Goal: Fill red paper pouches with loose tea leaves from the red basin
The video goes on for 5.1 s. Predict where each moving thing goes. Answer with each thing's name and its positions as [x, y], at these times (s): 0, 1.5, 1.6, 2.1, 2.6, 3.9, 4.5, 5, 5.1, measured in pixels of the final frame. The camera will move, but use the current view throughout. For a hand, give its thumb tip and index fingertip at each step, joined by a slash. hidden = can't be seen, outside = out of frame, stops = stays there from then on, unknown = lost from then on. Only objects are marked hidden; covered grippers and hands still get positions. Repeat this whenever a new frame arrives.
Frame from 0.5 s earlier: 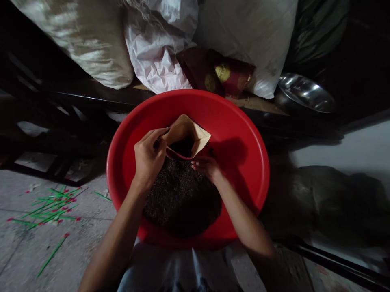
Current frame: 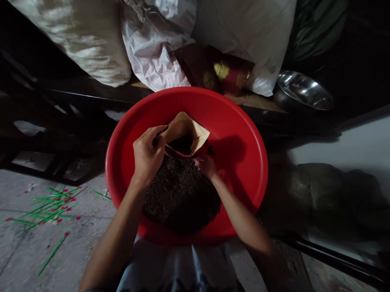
left hand: [162, 137]/[169, 128] [161, 136]/[168, 127] [161, 136]/[168, 127] [160, 136]/[168, 127] [161, 138]/[168, 127] [161, 137]/[169, 128] [162, 139]/[169, 130] [162, 135]/[172, 124] [163, 134]/[175, 118]
right hand: [195, 161]/[193, 161] [185, 176]/[185, 178] [186, 176]/[185, 178] [186, 169]/[183, 168] [188, 165]/[184, 163] [178, 205]/[181, 183] [184, 210]/[182, 197] [200, 180]/[198, 170] [197, 159]/[196, 146]

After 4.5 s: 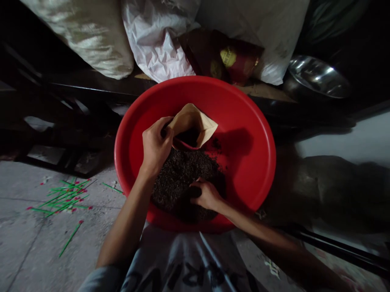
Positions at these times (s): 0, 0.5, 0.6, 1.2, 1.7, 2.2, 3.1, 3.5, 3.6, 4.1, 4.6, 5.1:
red paper pouch with gold emblem: [191, 129] [190, 126] [192, 124] [188, 110] [193, 114] [196, 117] [193, 119] [192, 118] [193, 120] [194, 119] [198, 117] [195, 120]
left hand: [169, 128]/[175, 120] [169, 124]/[179, 113] [170, 123]/[182, 107] [172, 115]/[171, 94] unknown
right hand: [190, 199]/[188, 187] [208, 169]/[207, 159] [206, 146]/[205, 133] [232, 113]/[224, 113] [204, 172]/[210, 171] [197, 178]/[198, 173] [233, 117]/[223, 109] [202, 87]/[208, 77] [197, 93]/[202, 83] unknown

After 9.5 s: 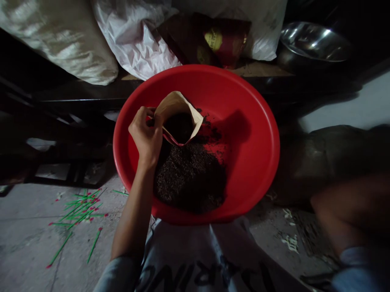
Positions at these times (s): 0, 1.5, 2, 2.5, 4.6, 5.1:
red paper pouch with gold emblem: [177, 120] [179, 121] [178, 121] [180, 122] [190, 124] [191, 123]
left hand: [157, 115]/[158, 116] [158, 115]/[160, 118] [159, 114]/[160, 118] [159, 116]/[161, 117] [166, 118]/[174, 104] [167, 120]/[176, 100]

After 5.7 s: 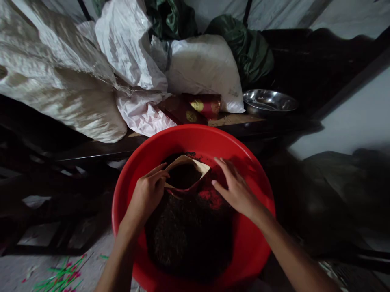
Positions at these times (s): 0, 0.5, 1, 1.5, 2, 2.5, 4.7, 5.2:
red paper pouch with gold emblem: [185, 175] [190, 192] [208, 200] [207, 197] [207, 195] [209, 192] hidden hidden
left hand: [162, 177]/[172, 174] [167, 194]/[166, 186] [186, 200]/[193, 203] [188, 193]/[189, 194] [184, 194]/[190, 196] [176, 197]/[185, 197] [176, 225]/[178, 213] [174, 223]/[177, 213]
right hand: [215, 179]/[215, 160] [215, 182]/[208, 180] [223, 194]/[221, 192] [204, 188]/[206, 193] [195, 191]/[195, 194] [238, 181]/[235, 183] unknown

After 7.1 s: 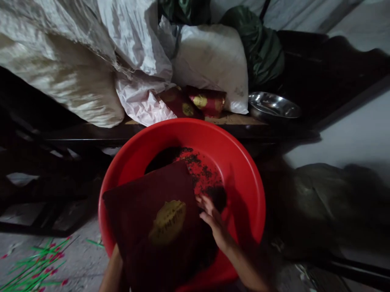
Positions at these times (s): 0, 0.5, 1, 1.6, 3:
red paper pouch with gold emblem: hidden [174, 186] [180, 201] [187, 208] [174, 189]
right hand: [201, 211]/[198, 198] [201, 197]/[207, 178] [204, 202]/[204, 196] [203, 203]/[203, 202] unknown

